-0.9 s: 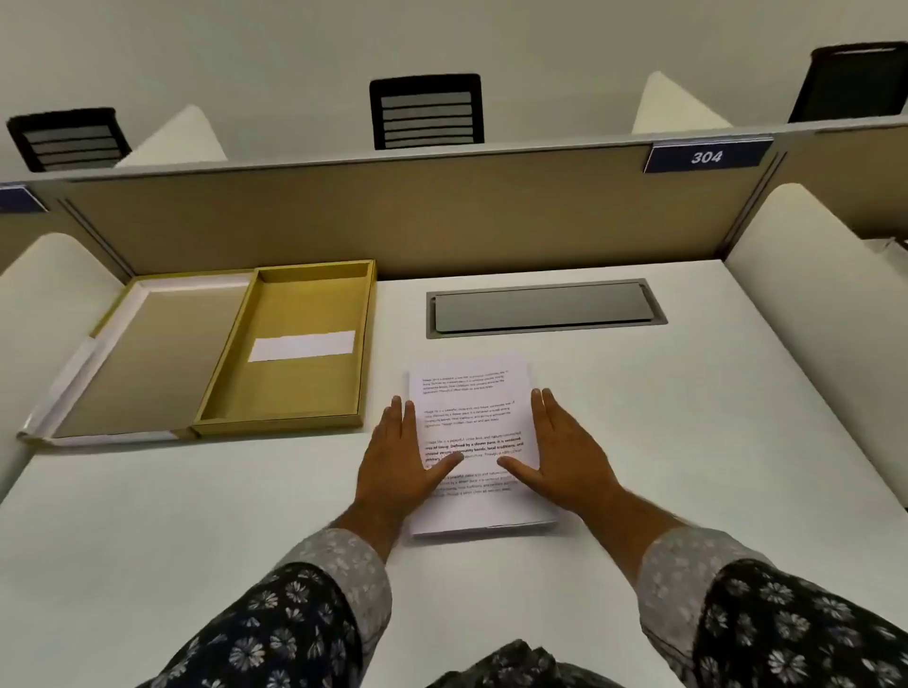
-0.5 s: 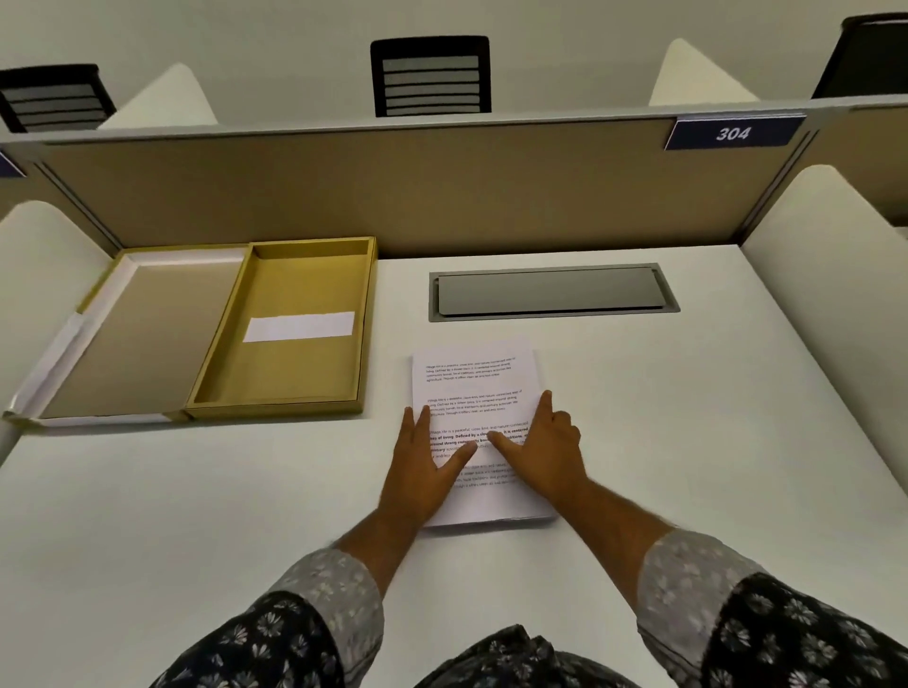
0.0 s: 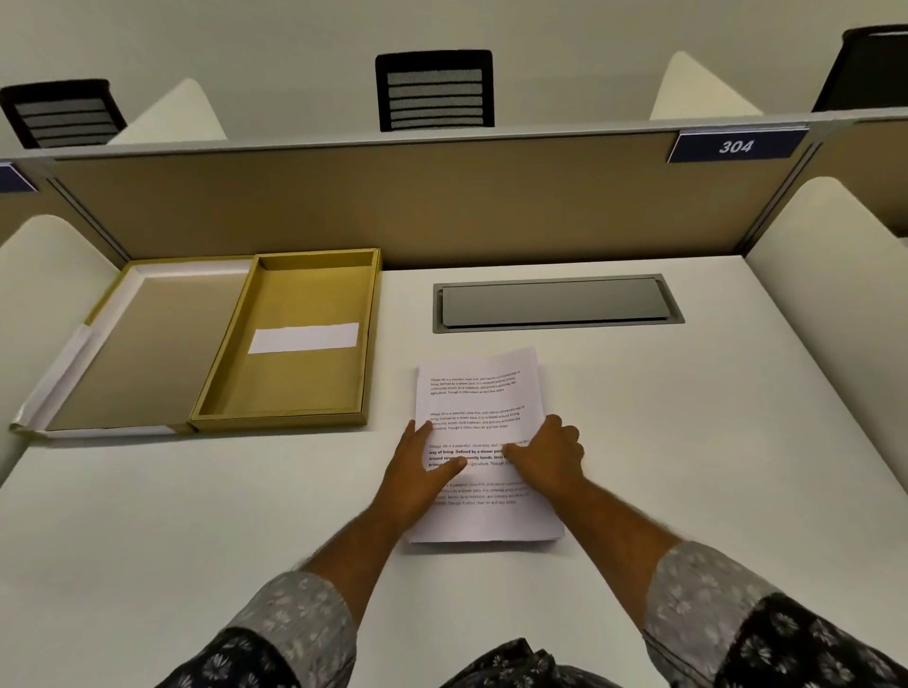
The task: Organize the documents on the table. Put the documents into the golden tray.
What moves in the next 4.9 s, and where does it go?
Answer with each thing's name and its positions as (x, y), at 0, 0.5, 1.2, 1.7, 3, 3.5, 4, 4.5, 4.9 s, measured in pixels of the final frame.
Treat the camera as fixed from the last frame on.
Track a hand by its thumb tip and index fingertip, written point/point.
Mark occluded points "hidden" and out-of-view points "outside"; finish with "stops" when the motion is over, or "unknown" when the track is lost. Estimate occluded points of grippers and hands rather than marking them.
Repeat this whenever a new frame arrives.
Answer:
stack of printed white documents: (482, 443) (481, 440) (477, 441) (494, 419) (419, 409) (303, 319) (309, 333) (308, 331) (296, 330)
left hand: (466, 458)/(428, 420) (465, 480)/(426, 423) (440, 456)/(419, 426) (454, 453)/(433, 418) (370, 502)/(370, 474) (248, 377)/(248, 356) (264, 369)/(255, 353) (257, 362)/(251, 345) (247, 384)/(230, 367)
right hand: (502, 444)/(540, 428) (499, 439)/(531, 417) (522, 445)/(522, 419) (571, 458)/(570, 425) (461, 485)/(461, 460) (337, 357)/(342, 348) (340, 354)/(354, 353) (333, 358)/(352, 356) (323, 380)/(343, 385)

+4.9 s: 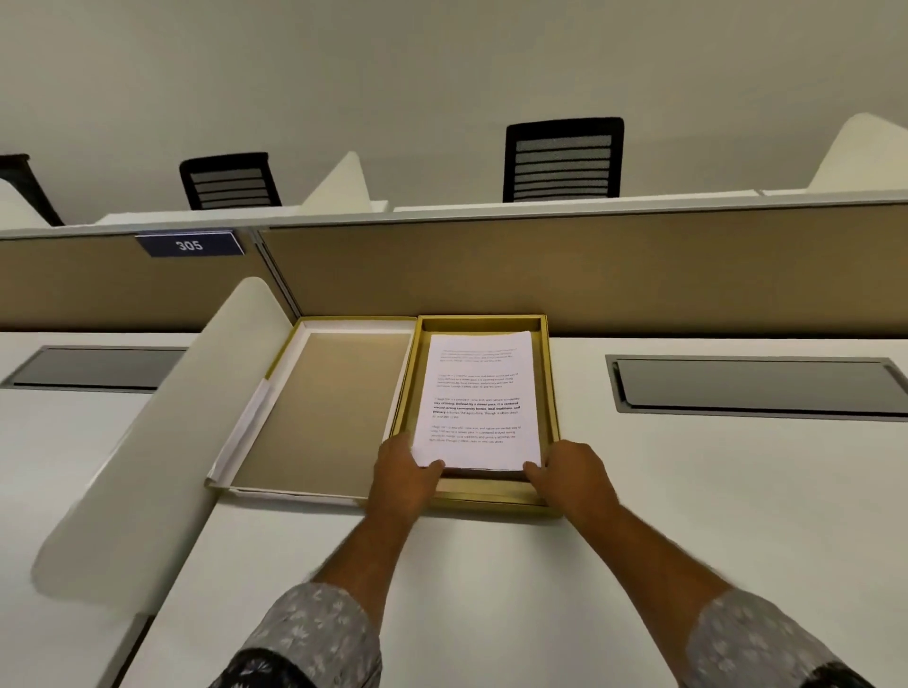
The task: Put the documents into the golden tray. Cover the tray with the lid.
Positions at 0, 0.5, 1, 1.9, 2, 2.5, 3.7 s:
golden box lid with white panel: (326, 407) (326, 407) (312, 405) (439, 394) (458, 411) (480, 403) (481, 418)
left hand: (446, 462)/(422, 439) (337, 501)/(334, 511) (298, 484)/(284, 489) (386, 512)/(364, 484) (389, 509)/(371, 488) (404, 465)/(394, 437) (420, 400)/(409, 379)
right hand: (525, 463)/(541, 469) (438, 497)/(443, 497) (341, 490)/(346, 486) (510, 466)/(525, 467) (553, 493)/(557, 495) (569, 495)/(555, 491) (547, 404)/(552, 410)

